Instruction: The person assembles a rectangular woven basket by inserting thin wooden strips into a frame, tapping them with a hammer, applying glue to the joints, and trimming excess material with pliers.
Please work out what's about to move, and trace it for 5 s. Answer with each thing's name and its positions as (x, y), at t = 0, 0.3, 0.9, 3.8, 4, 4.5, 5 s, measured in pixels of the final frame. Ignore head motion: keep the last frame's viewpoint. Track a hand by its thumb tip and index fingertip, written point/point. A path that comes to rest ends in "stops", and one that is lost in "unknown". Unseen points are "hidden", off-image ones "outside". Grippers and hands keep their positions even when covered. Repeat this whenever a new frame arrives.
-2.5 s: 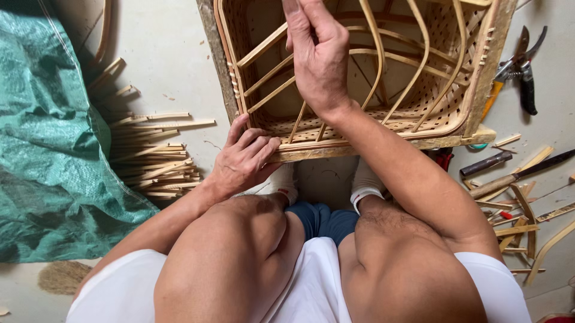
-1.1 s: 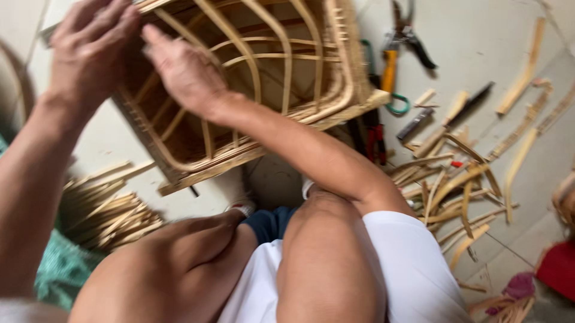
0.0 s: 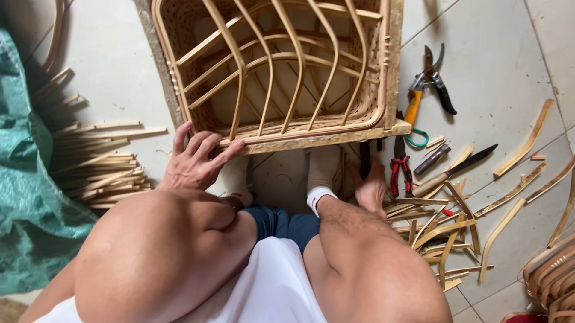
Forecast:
hammer: (365, 160) (384, 159) (324, 159) outside outside outside outside
left hand: (231, 152)/(246, 132) (207, 143)/(180, 107) (194, 138)/(169, 93) outside outside outside outside
right hand: (352, 166)/(372, 155) (379, 175)/(385, 169) (340, 173)/(337, 153) outside outside outside outside

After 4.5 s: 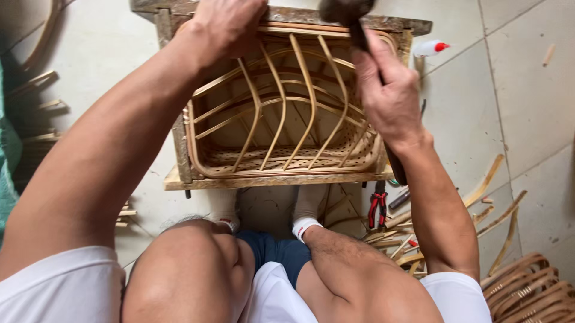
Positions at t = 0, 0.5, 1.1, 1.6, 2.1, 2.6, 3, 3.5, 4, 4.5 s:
rectangular woven basket in wooden frame: (286, 100) (291, 100) (304, 91) (296, 93) (297, 87) (277, 97) (286, 91) (285, 84) (257, 30) (300, 44)
hammer: (364, 49) (373, 53) (361, 44) (243, 32) (212, 31) (424, 184) (373, 203) (364, 174) (418, 55) (401, 148)
left hand: (246, 13)/(251, 5) (253, 9)/outside (204, 35)/outside (190, 53)/(112, 9) (191, 54)/(171, 35) (234, 190)/(247, 168) (236, 213)/(252, 171) (228, 166)/(236, 142) (222, 96)/(209, 69) (224, 68)/(217, 33)
right hand: (360, 56)/(357, 27) (360, 49)/(360, 19) (351, 39)/(345, 9) (229, 35)/(216, 9) (197, 36)/(193, 5) (425, 183)/(422, 163) (366, 213)/(376, 193) (355, 186)/(360, 156) (403, 46)/(403, 45) (392, 140)/(391, 137)

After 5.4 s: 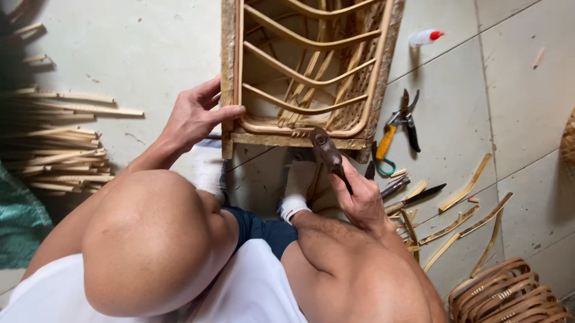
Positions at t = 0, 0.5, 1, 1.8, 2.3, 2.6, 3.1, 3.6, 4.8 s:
rectangular woven basket in wooden frame: (310, 40) (313, 45) (310, 28) (313, 16) (317, 13) (319, 22) (309, 14) (309, 31) (324, 44)
hammer: (337, 169) (277, 160) (255, 55) outside outside outside (340, 4) (252, 34) (324, 154)
left hand: (239, 112)/(232, 73) (206, 79)/(229, 80) (246, 125)/(217, 65) (247, 134)/(257, 103) (246, 134)/(255, 106) (247, 128)/(254, 106) (241, 130)/(253, 102) (216, 97)/(214, 74) (267, 134)/(243, 70)
right hand: (333, 176)/(338, 152) (281, 171)/(278, 142) (249, 64)/(250, 35) outside outside outside outside (256, 53)/(247, 24) (325, 169)/(328, 140)

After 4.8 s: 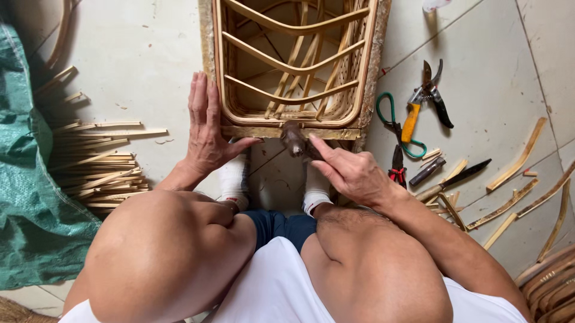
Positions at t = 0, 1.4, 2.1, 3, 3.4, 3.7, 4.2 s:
rectangular woven basket in wooden frame: (295, 36) (290, 11) (291, 19) (270, 51) (285, 44) (289, 32) (283, 21)
hammer: (310, 151) (388, 168) (374, 164) (371, 176) stops
red and black pliers: (397, 170) (397, 170) (397, 170) (397, 170) (406, 173) (422, 124) (219, 1)
left hand: (260, 137)/(215, 83) (246, 137)/(241, 110) (196, 19)/(190, 5) outside (195, 4)/outside (202, 13)/outside (205, 14)/outside
right hand: (319, 164)/(315, 134) (383, 170)/(397, 156) (366, 167)/(377, 157) (405, 162)/(416, 157) (396, 184)/(416, 173) (411, 154)/(411, 151) (261, 20)/(272, 21)

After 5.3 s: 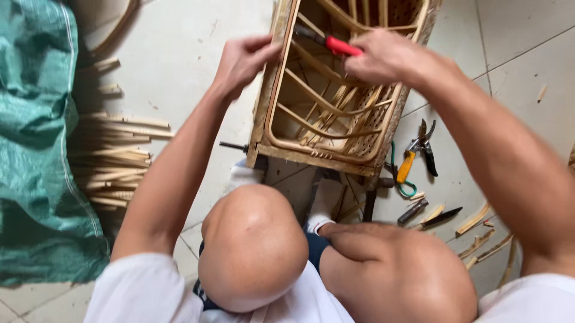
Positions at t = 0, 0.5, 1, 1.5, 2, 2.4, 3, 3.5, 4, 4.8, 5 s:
rectangular woven basket in wooden frame: (346, 70) (350, 71) (343, 62) (348, 64) (362, 55) (332, 67) stops
red and black pliers: (331, 42) (414, 140) (402, 120) stops
glue bottle with red cap: (455, 73) (455, 73) (455, 73) (462, 73) (463, 10) outside outside outside outside outside outside
pruning shears with orange and black handles: (419, 148) (419, 148) (419, 146) (442, 168) stops
left hand: (278, 49)/(274, 36) (300, 170)/(304, 138) (289, 162)/(299, 138) (293, 163)/(304, 137) (298, 95)/(296, 60) outside outside outside outside outside outside
right hand: (362, 64)/(363, 67) (404, 146)/(406, 154) (411, 143)/(433, 138) (441, 78)/(459, 74) (428, 32)/(448, 13) outside outside outside outside (430, 7)/outside (439, 9)/outside

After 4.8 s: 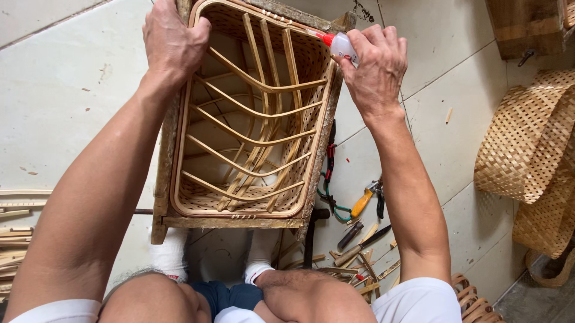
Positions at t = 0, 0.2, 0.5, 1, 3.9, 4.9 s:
rectangular woven basket in wooden frame: (253, 112) (254, 113) (252, 111) (249, 110) (253, 140) (256, 141)
glue bottle with red cap: (341, 47) (350, 48) (355, 52) (337, 109) (305, 240) (322, 227)
left hand: (194, 22)/(188, 13) (193, 23)/(189, 14) (191, 23)/(189, 18) (197, 13)/(183, 27) (183, 125)/(175, 101) (198, 219)/(157, 176)
right hand: (337, 59)/(349, 39) (345, 61)/(356, 42) (348, 63)/(362, 50) (340, 105)/(331, 114) (303, 239)/(301, 239) (324, 236)/(329, 218)

